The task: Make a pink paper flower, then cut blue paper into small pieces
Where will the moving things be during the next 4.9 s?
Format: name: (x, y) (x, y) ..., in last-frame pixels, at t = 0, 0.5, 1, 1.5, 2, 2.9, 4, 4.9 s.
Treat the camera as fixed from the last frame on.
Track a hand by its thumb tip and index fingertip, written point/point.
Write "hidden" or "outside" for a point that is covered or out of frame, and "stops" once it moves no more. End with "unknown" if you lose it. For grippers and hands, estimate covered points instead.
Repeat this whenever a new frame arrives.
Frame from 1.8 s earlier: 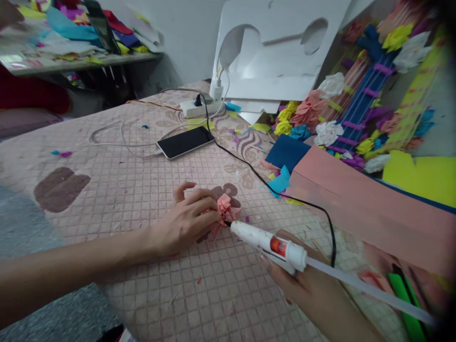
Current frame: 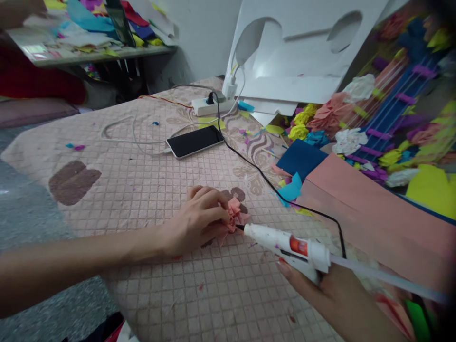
white hot glue gun: (291, 247) (290, 248) (303, 247) (292, 179) (265, 152) stops
pink paper flower: (234, 213) (231, 215) (234, 212) (237, 216) (234, 212) (234, 214) (239, 219) (279, 261)
left hand: (230, 226)/(231, 228) (233, 227)/(236, 210) (230, 221)/(242, 202) (232, 222)/(243, 198) (231, 220)/(241, 197) (230, 221)/(241, 199) (236, 225)/(245, 202) (276, 270)/(295, 248)
right hand: (284, 261)/(280, 254) (284, 261)/(276, 251) (290, 258)/(287, 263) (288, 190)/(284, 187) (259, 162)/(263, 156) (263, 166)/(269, 155) (275, 210)/(277, 191) (295, 269)/(293, 272)

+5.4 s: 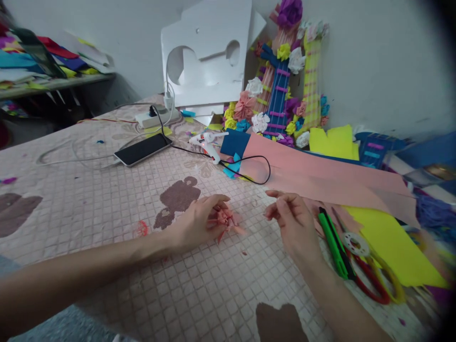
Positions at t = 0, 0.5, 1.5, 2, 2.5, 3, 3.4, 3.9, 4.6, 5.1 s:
left hand: (221, 224)/(229, 203) (222, 220)/(226, 197) (222, 223)/(224, 199) (223, 224)/(225, 201) (221, 226)/(225, 201) (220, 226)/(225, 203) (220, 226)/(225, 203) (220, 219)/(222, 198) (200, 193)/(202, 186) (197, 189)/(201, 185)
right hand: (279, 201)/(278, 204) (359, 188)/(361, 191) (275, 208)/(272, 203) (287, 207)/(288, 191) (270, 216)/(268, 210) (233, 227)/(231, 208) (232, 225)/(229, 208) (246, 220)/(242, 208) (282, 207)/(281, 207) (229, 197)/(226, 196)

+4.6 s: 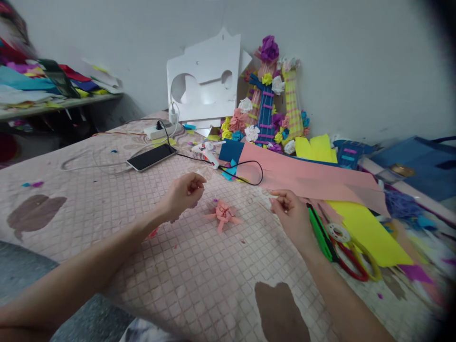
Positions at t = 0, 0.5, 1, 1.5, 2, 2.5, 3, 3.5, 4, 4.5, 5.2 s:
left hand: (203, 191)/(205, 185) (201, 187)/(204, 185) (192, 206)/(192, 207) (216, 184)/(216, 178) (187, 163)/(189, 168) (192, 184)/(192, 182) (184, 164)/(183, 166) (188, 133)/(190, 132) (196, 125)/(193, 128) (210, 167)/(209, 167) (212, 182)/(207, 188)
right hand: (271, 199)/(271, 200) (228, 194)/(225, 194) (217, 194)/(219, 193) (213, 177)/(218, 176) (228, 170)/(229, 164) (256, 206)/(255, 211) (255, 210)/(253, 215) (257, 215)/(254, 219) (257, 214)/(253, 216) (269, 212)/(268, 211) (271, 221)/(273, 224)

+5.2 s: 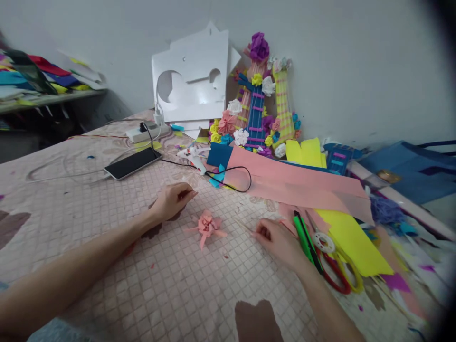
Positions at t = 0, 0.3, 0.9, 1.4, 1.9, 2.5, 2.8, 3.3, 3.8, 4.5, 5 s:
left hand: (195, 193)/(191, 198) (200, 200)/(195, 206) (199, 202)/(194, 208) (200, 203)/(195, 209) (200, 203)/(195, 208) (199, 203)/(196, 208) (199, 203)/(196, 208) (199, 203)/(196, 208) (199, 204)/(196, 207) (198, 204)/(196, 207) (239, 239)/(236, 228)
right hand: (257, 232)/(259, 235) (259, 220)/(258, 220) (263, 219)/(260, 218) (262, 221)/(263, 224) (254, 218)/(252, 219) (266, 233)/(263, 233) (266, 232)/(264, 233) (265, 230)/(264, 233) (267, 232)/(264, 229) (284, 235)/(286, 240) (252, 225)/(254, 230)

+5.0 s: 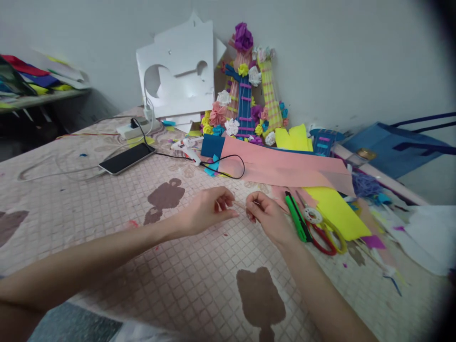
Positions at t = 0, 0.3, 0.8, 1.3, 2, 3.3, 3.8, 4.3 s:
left hand: (235, 214)/(231, 205) (238, 207)/(236, 208) (241, 214)/(244, 218) (242, 211)/(243, 217) (228, 191)/(225, 188) (230, 193)/(225, 193) (213, 180)/(214, 176) (163, 158)/(160, 158)
right hand: (246, 201)/(249, 206) (249, 202)/(244, 205) (257, 199)/(245, 200) (272, 196)/(251, 192) (239, 217)/(236, 214) (249, 204)/(247, 207) (248, 207)/(246, 211) (251, 208)/(249, 211)

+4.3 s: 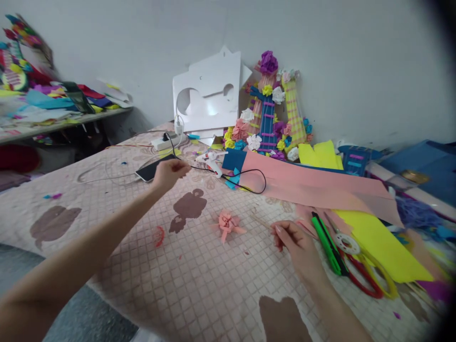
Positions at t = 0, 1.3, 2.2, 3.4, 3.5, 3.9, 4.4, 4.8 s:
left hand: (191, 169)/(189, 170) (219, 190)/(219, 191) (215, 197)/(213, 200) (216, 202)/(213, 207) (217, 203)/(213, 208) (215, 205)/(213, 210) stops
right hand: (277, 227)/(274, 230) (305, 220)/(308, 230) (259, 214)/(256, 214) (258, 215)/(255, 214) (255, 211)/(254, 213) (287, 198)/(288, 203) (289, 210)/(285, 212) (290, 209)/(287, 213)

